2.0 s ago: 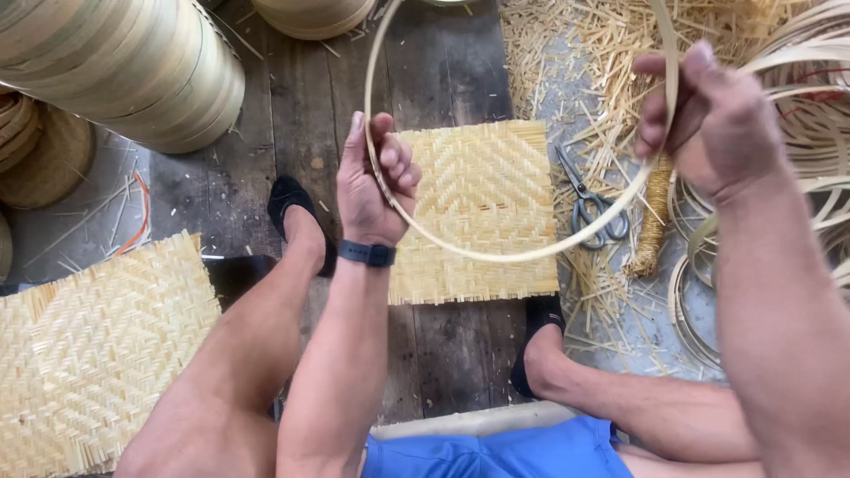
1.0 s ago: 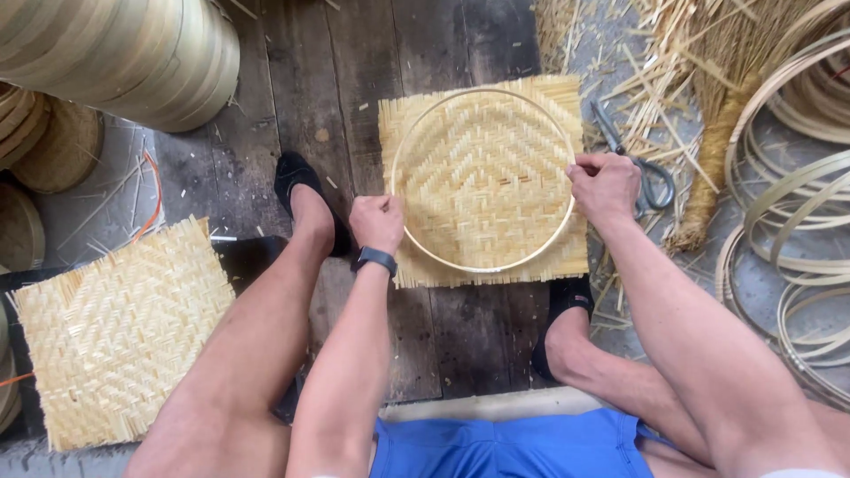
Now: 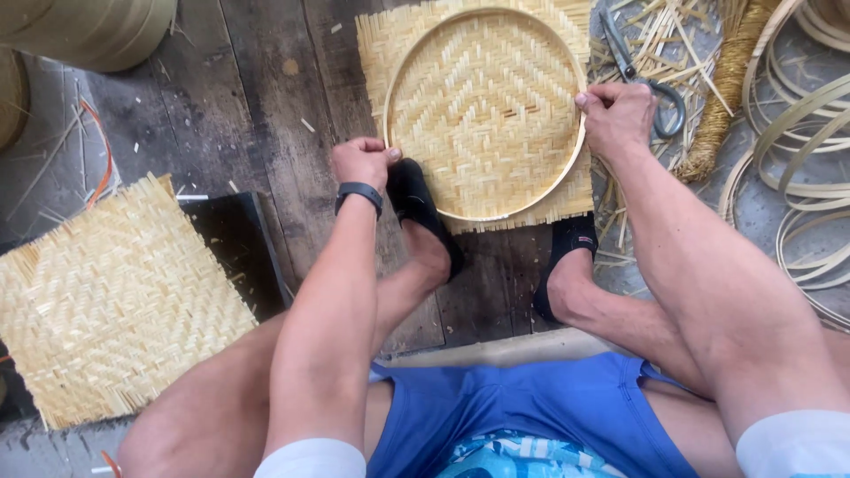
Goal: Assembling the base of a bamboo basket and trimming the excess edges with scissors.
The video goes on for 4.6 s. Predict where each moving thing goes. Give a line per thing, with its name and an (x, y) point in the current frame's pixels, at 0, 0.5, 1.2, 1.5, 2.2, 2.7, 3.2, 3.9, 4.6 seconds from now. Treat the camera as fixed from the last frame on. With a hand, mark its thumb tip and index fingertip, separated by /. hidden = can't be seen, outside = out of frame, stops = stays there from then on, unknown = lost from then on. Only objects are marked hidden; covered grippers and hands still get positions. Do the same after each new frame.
bamboo hoop: (485, 114) (482, 121) (492, 123) (491, 127) (485, 143) (483, 153) (476, 148) (477, 150) (464, 127)
woven bamboo mat: (481, 116) (481, 116) (486, 109) (489, 111) (485, 134) (483, 148) (477, 145) (474, 149) (464, 127)
left hand: (394, 153)/(384, 149) (394, 159)/(383, 153) (470, 19)/(465, 14) (466, 16)/(460, 18) (466, 23)/(451, 64) (468, 26)/(457, 63) (397, 15)/(377, 9) (370, 94)/(376, 116) (334, 108)/(333, 117)
right hand: (581, 96)/(588, 89) (576, 99)/(586, 93) (448, 228)/(441, 171) (445, 219)/(443, 173) (489, 30)/(487, 36) (543, 48)/(538, 88) outside/(407, 2) (387, 70)/(423, 82) (679, 151)/(679, 150)

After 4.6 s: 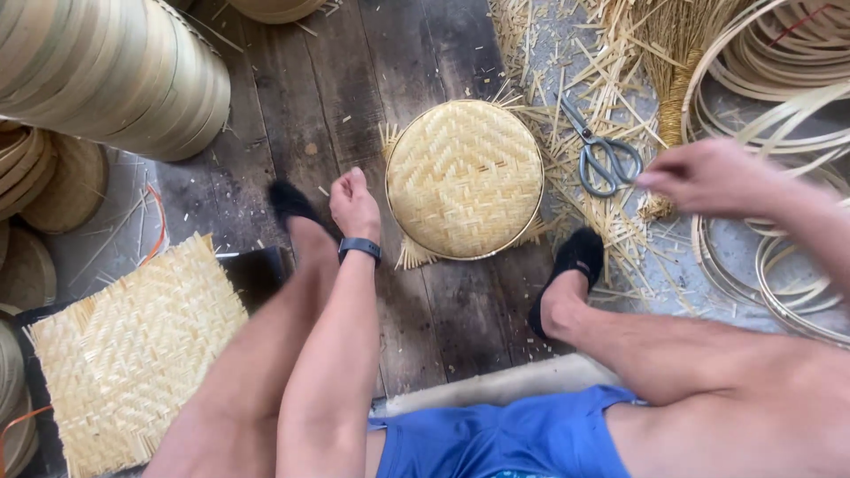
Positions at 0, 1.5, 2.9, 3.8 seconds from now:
bamboo hoop: (465, 179) (484, 192) stops
woven bamboo mat: (465, 179) (483, 194) stops
metal scissors: (596, 147) (591, 160) (585, 178) (573, 168)
left hand: (356, 171)/(355, 179) (500, 169)/(431, 172) (517, 221)/(516, 167) (517, 218)/(466, 172)
right hand: (644, 184)/(649, 184) (599, 203)/(617, 179) (601, 185)/(610, 183) (604, 164)/(607, 173)

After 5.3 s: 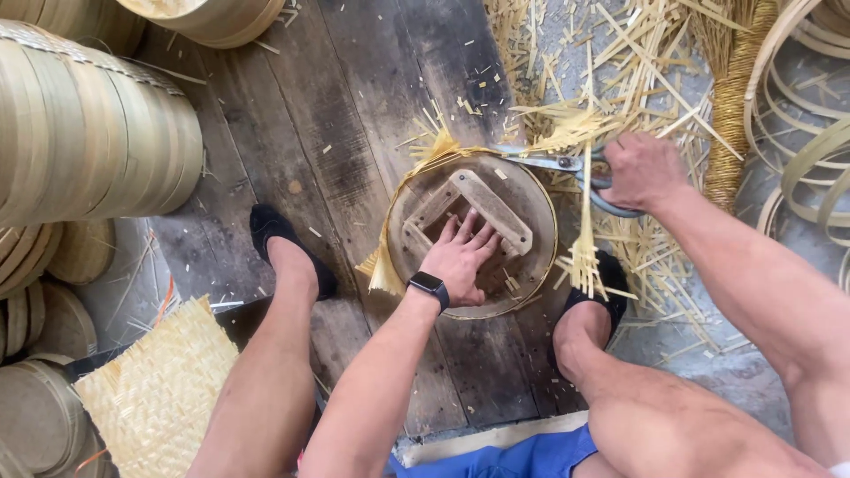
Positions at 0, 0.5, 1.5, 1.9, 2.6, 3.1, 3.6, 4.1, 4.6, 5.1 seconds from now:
bamboo hoop: (471, 234) (462, 231) (459, 226) stops
woven bamboo mat: (467, 231) (460, 228) (457, 223) (453, 218) (457, 216) (458, 220) hidden hidden hidden hidden
round wooden mold: (471, 234) (462, 231) (459, 226) (452, 221) (457, 219) (458, 220) stops
metal scissors: (579, 167) (579, 171) (572, 169) (564, 164) (565, 163) (558, 162) (550, 158) (545, 159) (560, 101) (641, 165)
left hand: (477, 296)/(498, 229) (514, 235)/(455, 186) (491, 275)/(493, 212) (471, 279)/(487, 226) (513, 254)/(470, 194) (500, 275)/(480, 204) (471, 288)/(480, 223) (443, 295)/(476, 235) (450, 293)/(480, 236) (473, 158)/(469, 163)
right hand: (595, 177)/(619, 158) (591, 182)/(617, 169) (584, 174)/(612, 164) (593, 174)/(608, 164) (576, 170)/(609, 161) (562, 173)/(599, 156) (558, 168)/(589, 142) (555, 180)/(586, 154) (581, 111)/(595, 114) (630, 211)/(670, 190)

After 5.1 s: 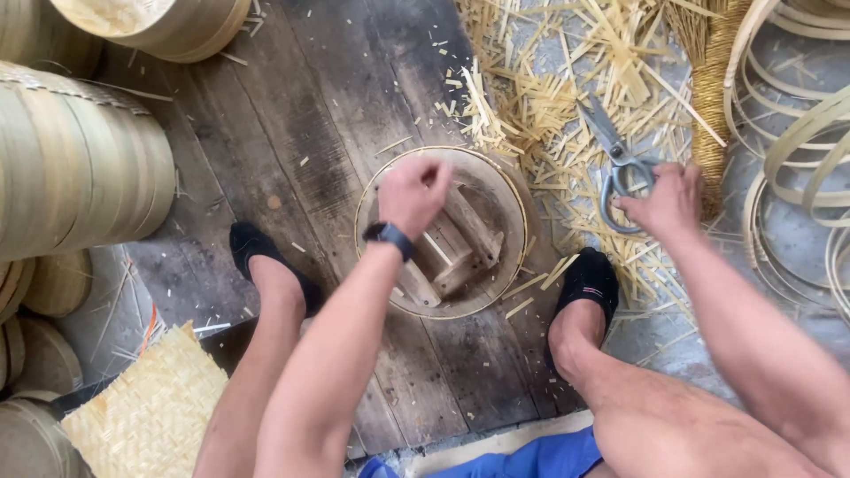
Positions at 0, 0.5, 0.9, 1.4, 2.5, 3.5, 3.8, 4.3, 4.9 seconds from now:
bamboo hoop: (441, 232) (444, 240) (445, 244) (448, 237) (453, 203) (426, 200) (430, 73) hidden hidden
woven bamboo mat: hidden hidden hidden hidden hidden (425, 202) (429, 74) hidden hidden
round wooden mold: (442, 235) (447, 241) (447, 246) (448, 239) (453, 203) (621, 229) (722, 219) (517, 232) (499, 245)
metal scissors: (619, 162) (633, 179) stops
woven bamboo mat: (146, 409) (146, 409) (146, 409) (146, 409) (146, 409) (146, 409) (146, 409) (146, 409) outside
left hand: (448, 168)/(446, 173) (497, 166)/(480, 161) (447, 119)/(452, 140) (377, 197)/(373, 200) (423, 274)/(424, 283) (403, 277)/(412, 273) (410, 160)/(424, 158) (269, 326)/(238, 288) (234, 373)/(223, 326)
right hand: (613, 207)/(651, 183) (519, 224)/(523, 221) (517, 234)/(527, 227) (521, 251)/(524, 252) (531, 231)/(537, 230) (670, 248)/(643, 219) (760, 265)/(749, 238) (587, 221)/(525, 206) (588, 240)/(562, 219)

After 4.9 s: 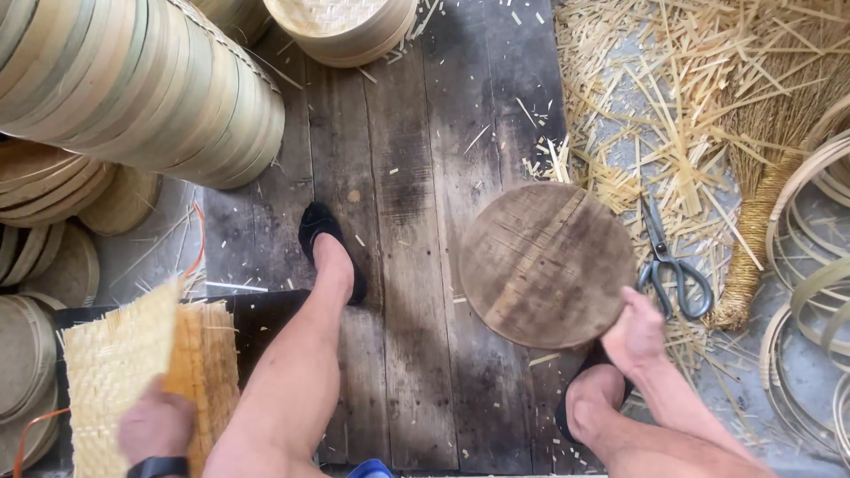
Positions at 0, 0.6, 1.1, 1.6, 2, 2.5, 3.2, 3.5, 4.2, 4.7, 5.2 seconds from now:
round wooden mold: (547, 266) hidden hidden (489, 229) hidden hidden hidden hidden hidden hidden hidden
woven bamboo mat: (126, 378) (515, 249) (501, 235) (556, 238) (499, 231) (502, 229) (502, 242) stops
bamboo hoop: hidden hidden hidden hidden hidden hidden outside (660, 222) (571, 313) (513, 251) (502, 193)
left hand: (296, 290)/(302, 246) (478, 350)/(499, 321) (415, 244)/(410, 248) (532, 319)/(534, 314) (426, 251)/(413, 246) (433, 250)/(410, 239) (455, 207)/(402, 167) (462, 191)/(421, 114) (433, 207)/(430, 243) (365, 196)/(375, 234) (359, 215)/(380, 246)
right hand: (624, 283)/(601, 264) (596, 251)/(579, 247) (561, 254)/(606, 226) (522, 290)/(523, 266) (509, 280)/(505, 239) outside outside outside (680, 179)/(674, 228) (690, 201)/(703, 219) (712, 188)/(664, 171)

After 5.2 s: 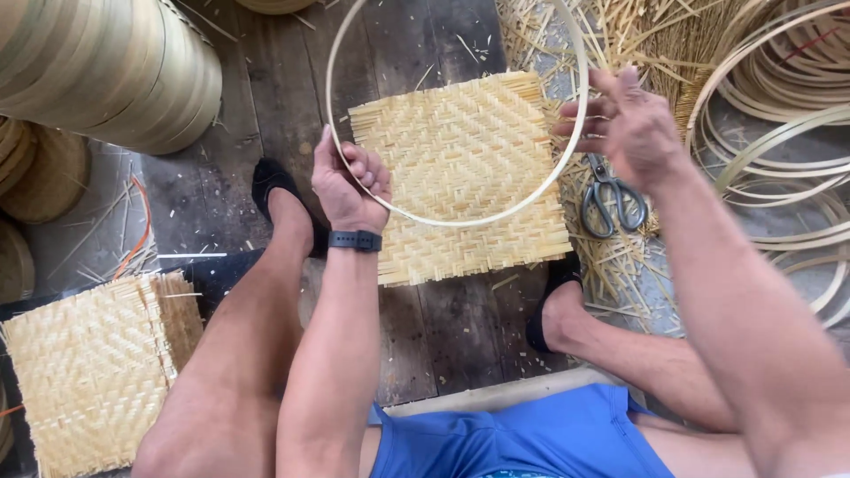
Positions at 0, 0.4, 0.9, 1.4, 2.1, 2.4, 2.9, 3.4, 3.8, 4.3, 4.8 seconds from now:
woven bamboo mat: (461, 177) (461, 177) (461, 177) (461, 177) (461, 177) (461, 177) (461, 177) (464, 152) (459, 164) (462, 177) (458, 182)
bamboo hoop: (456, 93) (473, 144) (456, 164) (458, 167) (461, 173) (460, 174) (465, 175) (465, 165) (462, 169) (462, 178) (458, 183)
left hand: (322, 129)/(346, 157) (343, 118)/(356, 144) (364, 174)/(361, 180) (376, 192)/(366, 185) (386, 190)/(379, 189) (383, 192)/(377, 191) (396, 138)/(378, 121) (438, 83)/(444, 80) (440, 85)/(434, 109) (444, 92)/(441, 111) (396, 117)/(398, 136)
right hand: (626, 65)/(588, 69) (597, 91)/(576, 84) (542, 150)/(541, 134) (538, 157)/(543, 146) (544, 165)/(549, 156) (542, 167)/(549, 158) (466, 201)/(484, 158) (441, 215)/(442, 205) (451, 92)/(459, 102) (509, 103)/(515, 140) (508, 96)/(512, 139)

